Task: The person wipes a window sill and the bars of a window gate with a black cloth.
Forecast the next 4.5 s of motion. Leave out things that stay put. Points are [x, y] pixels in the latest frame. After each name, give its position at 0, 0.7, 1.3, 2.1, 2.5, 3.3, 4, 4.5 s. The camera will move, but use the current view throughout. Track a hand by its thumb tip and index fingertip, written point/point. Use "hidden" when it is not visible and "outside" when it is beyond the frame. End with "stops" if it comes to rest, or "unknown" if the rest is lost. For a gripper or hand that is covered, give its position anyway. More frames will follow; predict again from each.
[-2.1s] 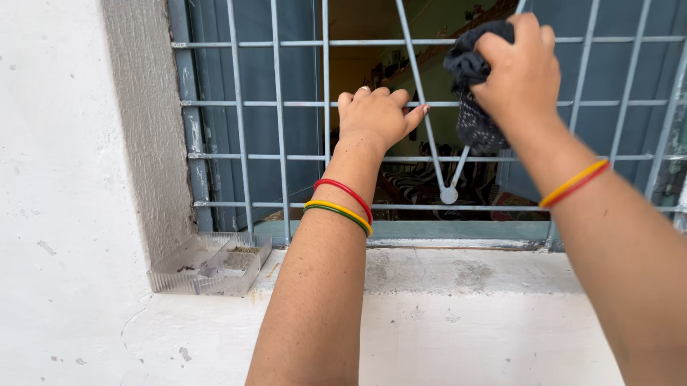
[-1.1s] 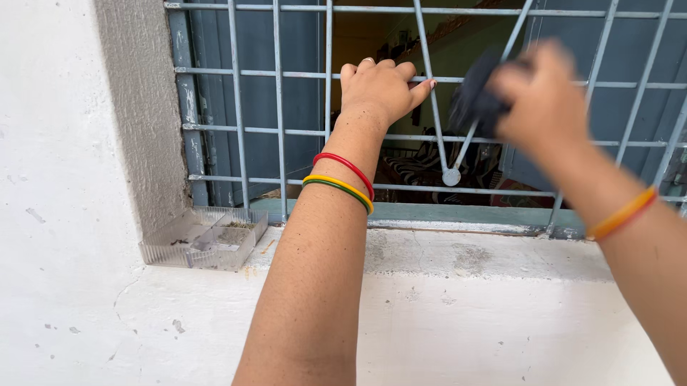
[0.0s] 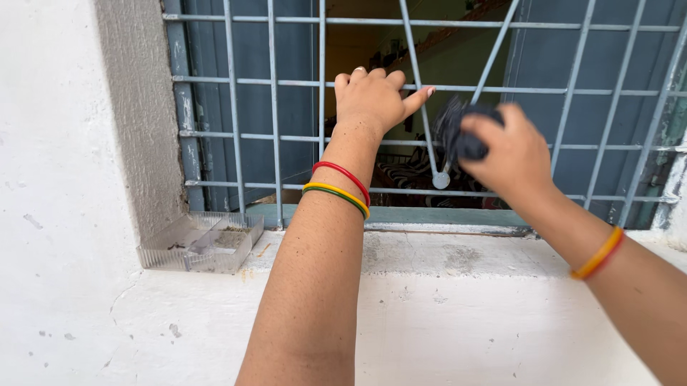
black patterned cloth: [466, 133] [540, 96] [522, 136] [535, 140] [518, 149] [488, 142] [542, 148] [503, 194]
left hand: [428, 92]/[397, 93] [430, 92]/[398, 88] [438, 119]/[412, 59] [453, 167]/[425, 142] stops
right hand: [467, 149]/[468, 121] [538, 96]/[545, 75] [521, 148]/[518, 120] [533, 157]/[533, 129] [520, 157]/[519, 139] [494, 154]/[491, 136] [552, 176]/[546, 146] [512, 209]/[498, 183]

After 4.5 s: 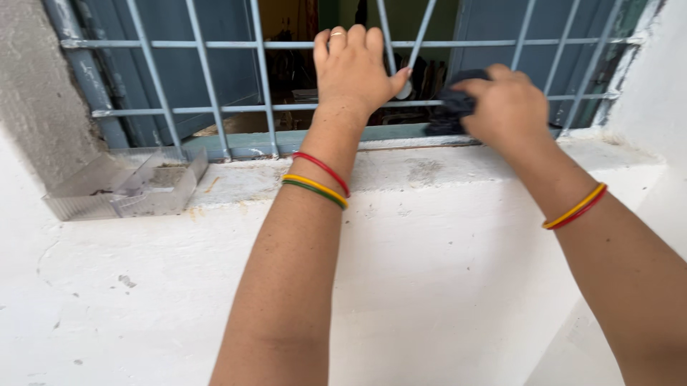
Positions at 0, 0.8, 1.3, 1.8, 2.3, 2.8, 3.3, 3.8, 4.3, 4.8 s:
black patterned cloth: [455, 105] [519, 115] [548, 17] [501, 9] outside [527, 64] [489, 95] [536, 27] outside [557, 30]
left hand: [406, 74]/[373, 45] [487, 75]/[476, 4] [459, 105]/[463, 39] [450, 96]/[464, 37] [453, 92]/[462, 38] [456, 96]/[462, 41] [457, 93]/[463, 42] [452, 92]/[464, 40] [452, 100]/[461, 40] [453, 105]/[460, 43]
right hand: [464, 120]/[450, 93] [541, 125]/[534, 90] [538, 39]/[550, 2] outside [542, 13]/outside [535, 87]/[532, 61] [483, 117]/[483, 89] [539, 49]/[547, 15] outside [567, 58]/[567, 20]

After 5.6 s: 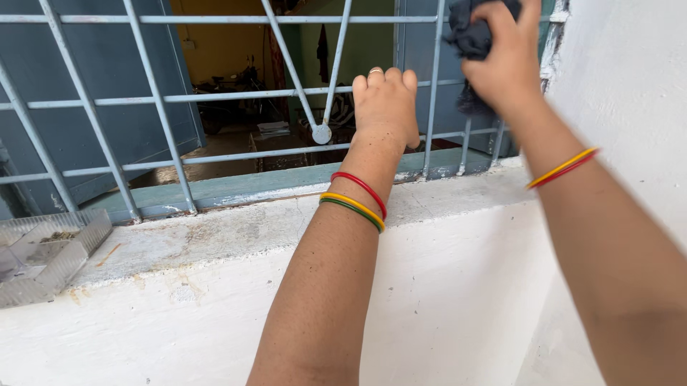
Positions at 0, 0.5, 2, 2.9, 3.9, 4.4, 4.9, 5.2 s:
black patterned cloth: [472, 45] [460, 39] [433, 5] [430, 138] [455, 85] [450, 58] [444, 92] [442, 67]
left hand: [405, 141]/[404, 87] [407, 139]/[406, 83] [404, 136]/[408, 85] [398, 147]/[394, 84] [400, 136]/[407, 71] [399, 119]/[409, 65] stops
right hand: [486, 57]/[491, 21] [465, 68]/[463, 40] [449, 10]/outside [438, 148]/[427, 131] [456, 66]/[457, 50] [460, 50]/[465, 31] [475, 106]/[459, 78] [458, 63]/[455, 34]

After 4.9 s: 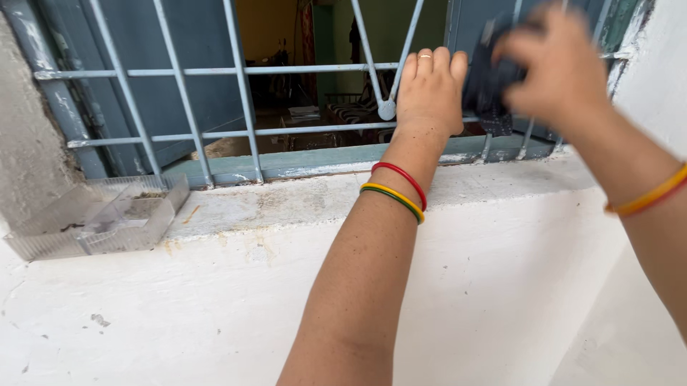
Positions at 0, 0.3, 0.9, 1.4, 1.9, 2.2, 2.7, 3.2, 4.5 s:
black patterned cloth: [493, 78] [493, 52] [506, 31] [524, 17] [507, 34] [485, 56] [491, 25] [505, 17] [485, 32]
left hand: [444, 106]/[458, 52] [441, 107]/[456, 51] [440, 111]/[454, 52] [442, 115]/[452, 55] [440, 119]/[447, 55] [442, 118]/[448, 57] [445, 120]/[448, 58] [442, 119]/[447, 57] [438, 115]/[446, 67]
right hand: [524, 93]/[511, 64] [511, 49]/[511, 18] [489, 32]/outside [532, 14]/outside [506, 52]/[509, 17] [482, 91]/[478, 65] [492, 43]/[492, 9] [514, 16]/outside [488, 58]/[486, 25]

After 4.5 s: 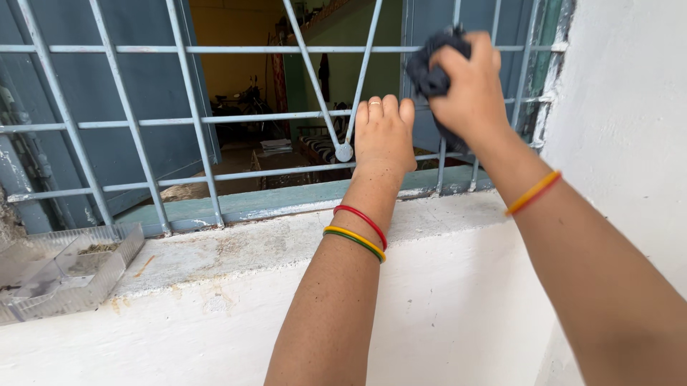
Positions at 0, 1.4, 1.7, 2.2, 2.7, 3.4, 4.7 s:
black patterned cloth: [434, 77] [430, 111] [392, 127] [338, 56] [354, 57] [353, 59] [368, 85]
left hand: [398, 151]/[402, 107] [322, 154]/[296, 110] [313, 150]/[298, 115] [309, 152]/[298, 116] [310, 150]/[299, 115] [308, 149]/[298, 113] [311, 150]/[309, 117]
right hand: [438, 99]/[433, 71] [439, 119]/[428, 91] [389, 122]/[383, 98] [351, 73]/[335, 35] [362, 54]/[349, 31] [352, 52]/[357, 19] [382, 75]/[376, 63]

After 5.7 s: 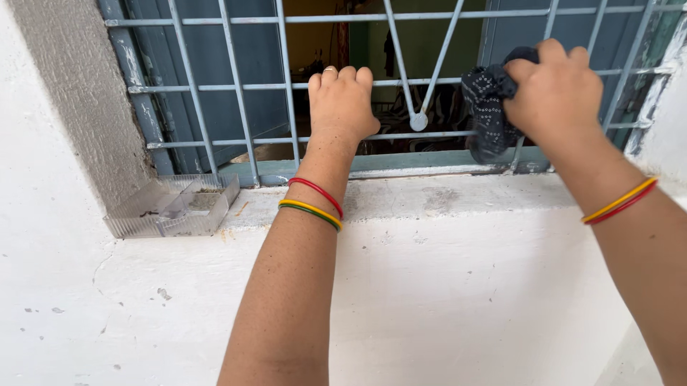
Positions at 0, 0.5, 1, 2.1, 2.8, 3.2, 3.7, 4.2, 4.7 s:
black patterned cloth: [491, 105] [484, 109] [485, 108] [457, 115] [454, 116] [481, 150] [478, 153] [472, 146] [459, 140]
right hand: [511, 98]/[510, 72] [504, 108]/[508, 80] [503, 100]/[505, 73] [447, 103]/[460, 72] [444, 106]/[454, 77] [487, 151]/[482, 124] [475, 155]/[471, 127] [469, 151]/[467, 129] [472, 149]/[463, 130]

